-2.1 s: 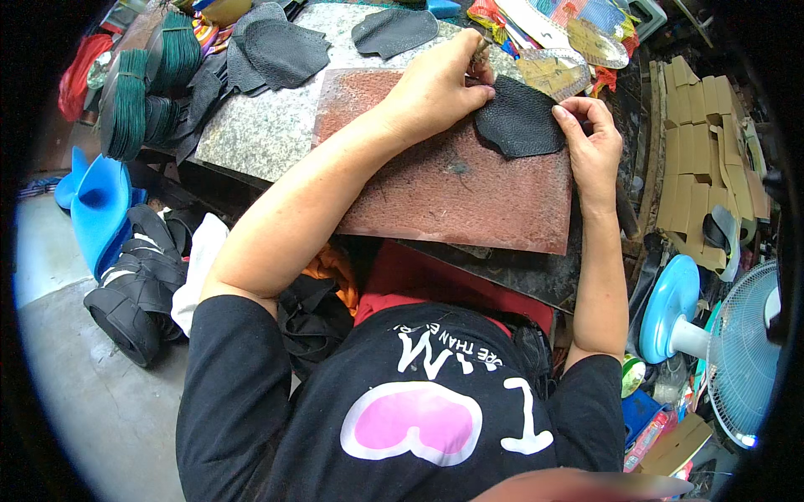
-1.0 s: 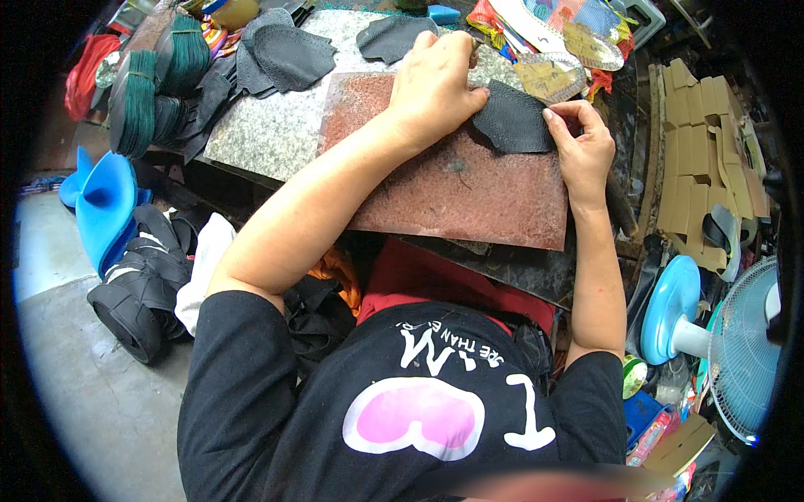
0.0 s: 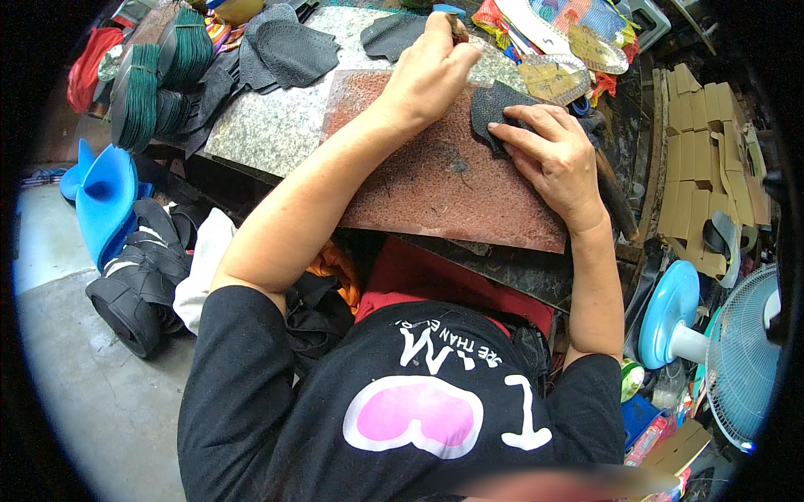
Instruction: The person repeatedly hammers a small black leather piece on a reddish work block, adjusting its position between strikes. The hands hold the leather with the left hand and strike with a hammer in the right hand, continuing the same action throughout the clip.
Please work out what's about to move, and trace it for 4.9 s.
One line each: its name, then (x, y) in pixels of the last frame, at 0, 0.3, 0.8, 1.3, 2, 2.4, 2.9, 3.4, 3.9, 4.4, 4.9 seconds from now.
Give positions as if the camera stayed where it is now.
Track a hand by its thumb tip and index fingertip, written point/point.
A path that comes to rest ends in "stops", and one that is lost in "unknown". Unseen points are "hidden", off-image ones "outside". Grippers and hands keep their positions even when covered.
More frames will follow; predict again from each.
black leather piece: (501, 110) (500, 112) (501, 112) (522, 124) (513, 120) (510, 119) (525, 124) (510, 116) (519, 121) stops
claw hammer: (608, 179) (608, 179) (608, 179) (601, 152) (576, 132) (574, 129) (766, 208) (578, 137) (619, 125) (581, 143) (595, 140)
small metal hand tool: (457, 29) (481, 58) (476, 56) (515, 64) (496, 52) (483, 52) (524, 66) (472, 42) (497, 55) stops
left hand: (487, 54)/(462, 35) (490, 66)/(489, 59) (485, 61)/(482, 59) (515, 76)/(507, 64) (499, 62)/(491, 52) (492, 59)/(490, 55) (522, 77)/(520, 64) (487, 40)/(491, 42) (505, 66)/(500, 58) (507, 61)/(500, 54) (511, 67)/(503, 61)
right hand: (515, 146)/(500, 125) (513, 146)/(501, 126) (511, 144)/(500, 125) (607, 177)/(625, 158) (589, 159)/(589, 122) (588, 159)/(589, 127) unknown

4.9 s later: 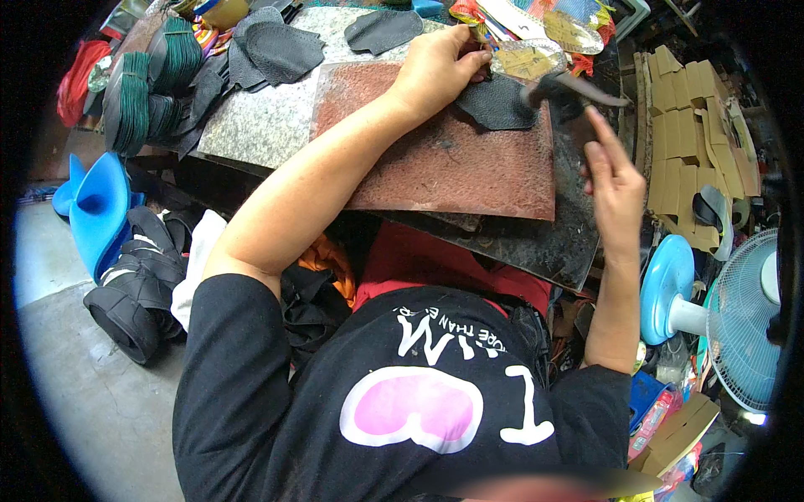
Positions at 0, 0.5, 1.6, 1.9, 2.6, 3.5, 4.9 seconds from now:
claw hammer: (573, 113) (583, 112) (591, 108) (564, 123) (707, 118) (566, 115) (576, 118)
small metal hand tool: (479, 44) (497, 47) (511, 55) (480, 38) (495, 46) (490, 42) (481, 32)
left hand: (488, 53)/(481, 48) (504, 59)/(494, 46) (508, 64)/(505, 56) (491, 43)/(486, 45) (501, 57)/(494, 48) (498, 52)/(494, 51) (491, 49)/(478, 37)
right hand: (595, 144)/(600, 112) (590, 149)/(594, 118) (592, 144)/(597, 111) (575, 158)/(580, 125) (710, 155)/(701, 117) (581, 151)/(583, 121) (572, 137)/(575, 118)

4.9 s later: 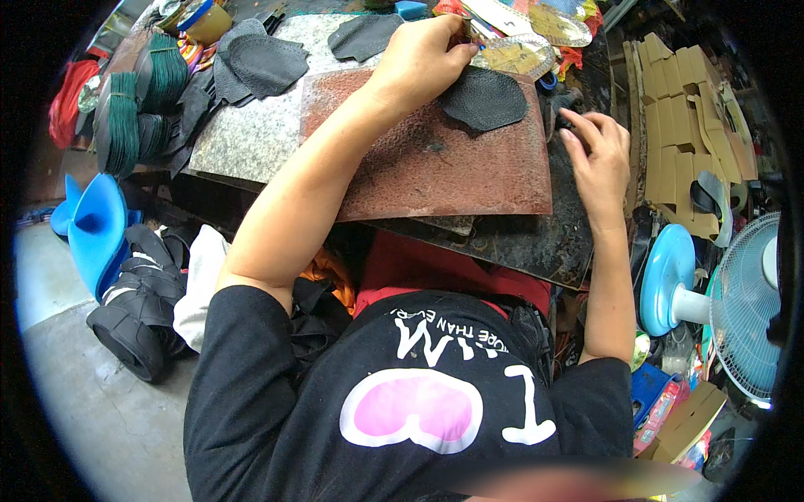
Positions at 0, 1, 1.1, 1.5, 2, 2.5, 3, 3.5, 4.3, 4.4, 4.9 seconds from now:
black leather piece: (485, 99) (461, 124) (457, 125) (458, 131) (460, 140) (459, 142) (459, 139) (477, 142) (476, 149) stops
claw hammer: (568, 113) (577, 137) (577, 137) (577, 137) (578, 133) (541, 144) (543, 145) (575, 149) (585, 178) stops
small metal hand tool: (466, 31) (426, 65) (426, 61) (429, 60) (446, 63) (448, 75) (439, 71) (439, 71) (439, 71) (443, 74) (445, 76)
reddish work board: (432, 148) (404, 175) (398, 183) stops
left hand: (477, 49)/(463, 36) (429, 78)/(422, 77) (435, 74)/(428, 75) (434, 73)/(432, 74) (453, 69)/(452, 70) (458, 84)/(459, 79) (455, 73)/(453, 68) (464, 116)/(454, 82) (471, 114)/(450, 91) (469, 117)/(452, 93) (470, 116)/(457, 95)
right hand: (565, 133)/(567, 114) (511, 174)/(512, 137) (498, 165)/(491, 128) (480, 170)/(481, 157) (584, 161)/(600, 140) (567, 183)/(572, 146) (564, 183)/(568, 148) (581, 166)/(586, 141) (505, 116)/(502, 116) (511, 117)/(504, 120) (512, 119)/(505, 123)

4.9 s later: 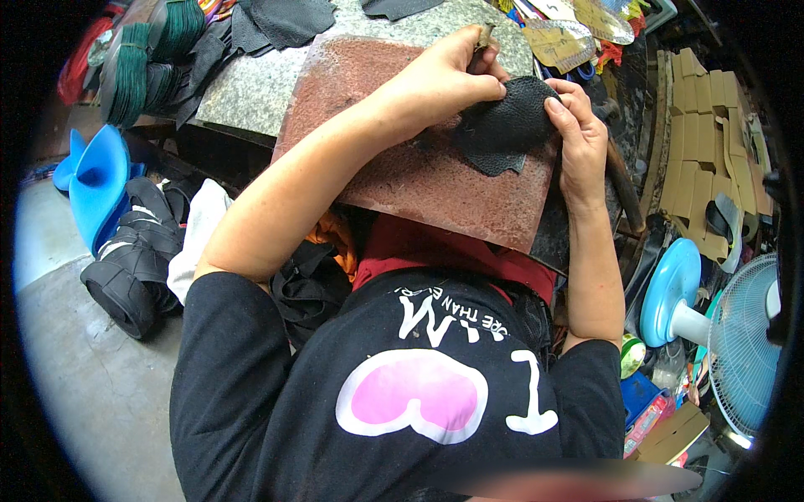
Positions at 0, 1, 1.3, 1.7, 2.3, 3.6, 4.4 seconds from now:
claw hammer: (619, 176) (619, 176) (619, 176) (619, 176) (619, 176) (607, 143) (579, 132)
small metal hand tool: (482, 45) (487, 47) (486, 39) (493, 36) (490, 47) (521, 51) (502, 44)
left hand: (505, 90)/(493, 66) (512, 101)/(500, 73) (496, 83)/(481, 49) (496, 69)/(482, 36) (499, 58)/(499, 53) (517, 69)/(513, 56) (507, 54)/(504, 45)
right hand: (546, 101)/(538, 104) (541, 100)/(542, 103) (527, 93)/(538, 94) (518, 93)/(535, 98) (524, 88)/(535, 88) (607, 166)/(625, 143) (590, 162)/(598, 129)

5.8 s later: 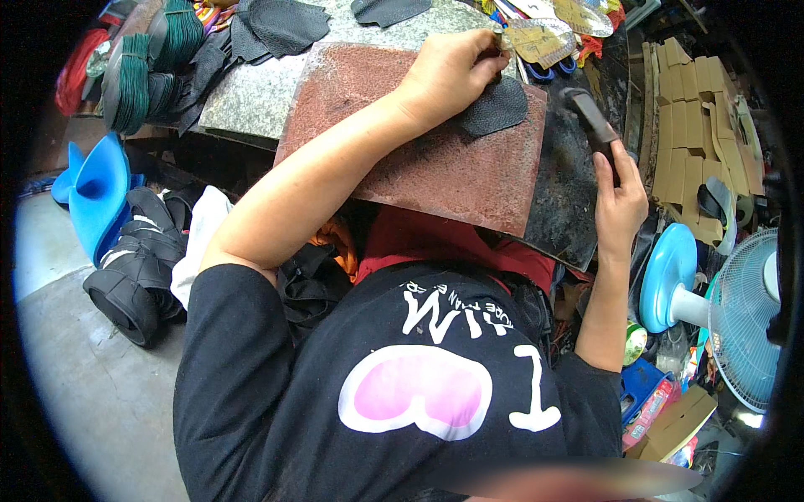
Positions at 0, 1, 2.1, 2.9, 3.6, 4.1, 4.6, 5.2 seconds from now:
black leather piece: (498, 108) (502, 101) (500, 117) (495, 117) (496, 118) (501, 124) (492, 120) (496, 118)
claw hammer: (599, 131) (605, 167) (605, 167) (605, 167) (587, 132) (729, 130) (558, 119) (631, 103)
small metal hand tool: (498, 46) (489, 35) (481, 36) (471, 32) (474, 46) (518, 63) (474, 42) (490, 46)
left hand: (503, 60)/(496, 51) (502, 52)/(500, 43) (492, 70)/(481, 55) (482, 41)/(475, 40) (484, 60)/(486, 54) (516, 76)/(510, 62) (487, 54)/(488, 54) (496, 63)/(492, 55)
right hand: (599, 157)/(608, 131) (538, 89)/(541, 90) (529, 86)/(535, 93) (521, 90)/(538, 97) (596, 151)/(606, 137) (724, 161)/(702, 138) (572, 150)/(574, 119) (649, 130)/(648, 96)

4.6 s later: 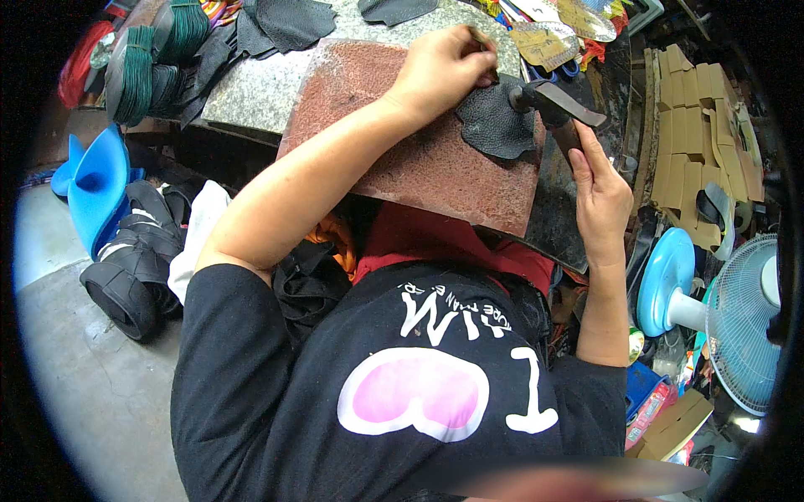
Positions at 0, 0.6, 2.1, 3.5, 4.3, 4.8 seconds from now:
claw hammer: (560, 120) (633, 106) (578, 125) (573, 130) (586, 130) (583, 139)
small metal hand tool: (479, 43) (495, 48) (516, 48) (500, 39) (524, 50) (485, 42)
left hand: (492, 56)/(493, 56) (500, 64)/(496, 56) (514, 65)/(506, 54) (509, 51)/(507, 49) (526, 69)/(517, 55) (494, 58)/(490, 53)
right hand: (573, 152)/(576, 121) (650, 133)/(650, 100) (589, 162)/(595, 133) (584, 166)/(591, 137) (596, 169)/(599, 138) (593, 165)/(597, 145)

